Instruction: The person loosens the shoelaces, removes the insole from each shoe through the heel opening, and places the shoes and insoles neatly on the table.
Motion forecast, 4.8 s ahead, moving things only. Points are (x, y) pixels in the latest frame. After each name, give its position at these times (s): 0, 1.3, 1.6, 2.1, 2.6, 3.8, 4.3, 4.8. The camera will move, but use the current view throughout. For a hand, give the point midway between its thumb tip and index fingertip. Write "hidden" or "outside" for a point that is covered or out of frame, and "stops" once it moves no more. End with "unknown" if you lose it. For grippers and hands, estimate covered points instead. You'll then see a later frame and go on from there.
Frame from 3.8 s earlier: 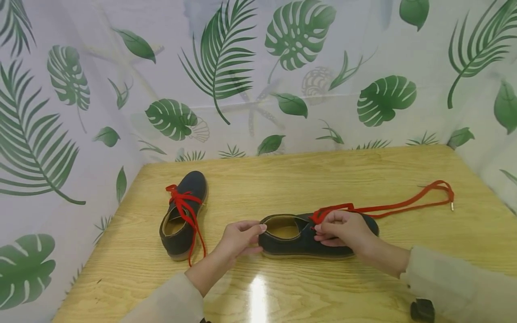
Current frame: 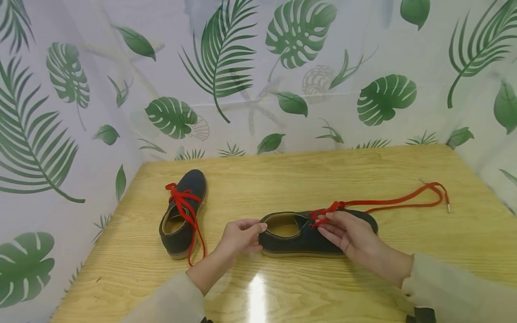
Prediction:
red shoelace: (351, 204) (352, 202) (352, 202) (351, 200) (351, 200) (355, 200) (349, 193) (353, 189)
right hand: (330, 209) (320, 200) (322, 200) (321, 200) (328, 196) (334, 189) (344, 182) (352, 176)

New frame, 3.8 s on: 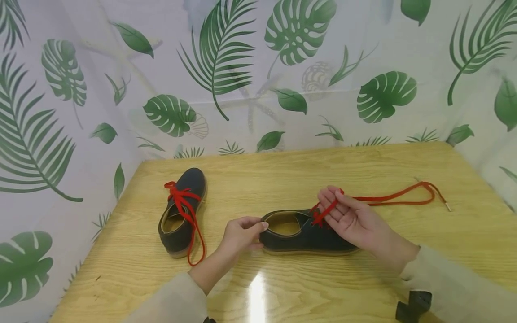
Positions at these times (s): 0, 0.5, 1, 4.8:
red shoelace: (355, 198) (349, 191) (354, 188) (374, 209)
right hand: (334, 187) (344, 180) (352, 173) (447, 158)

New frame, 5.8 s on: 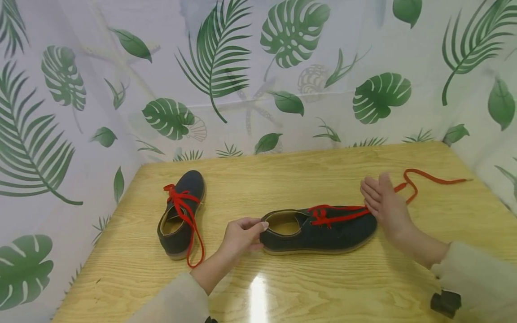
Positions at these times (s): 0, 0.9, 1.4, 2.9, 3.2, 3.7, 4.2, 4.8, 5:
left hand: (274, 217) (274, 217) (274, 216) (300, 213) (296, 220) (288, 220) (290, 223) (292, 223) (288, 221)
right hand: (373, 175) (328, 216) stops

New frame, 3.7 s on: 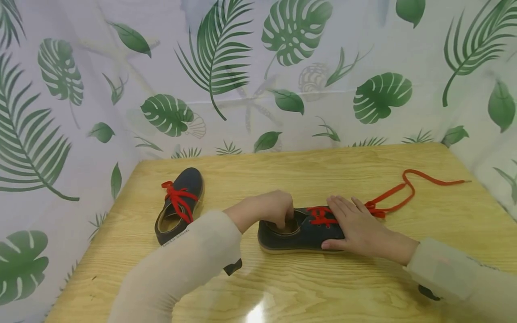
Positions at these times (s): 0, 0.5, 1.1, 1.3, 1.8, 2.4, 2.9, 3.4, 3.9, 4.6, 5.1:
tan insole: (285, 228) (285, 228) (286, 228) (288, 227) (289, 226) (290, 224) (286, 222) (287, 221) (279, 219) (281, 220) (283, 220)
left hand: (287, 219) (289, 223) (291, 222) (287, 220) (287, 221) (295, 222) (297, 213) (296, 211) (281, 207) (282, 202) (278, 222)

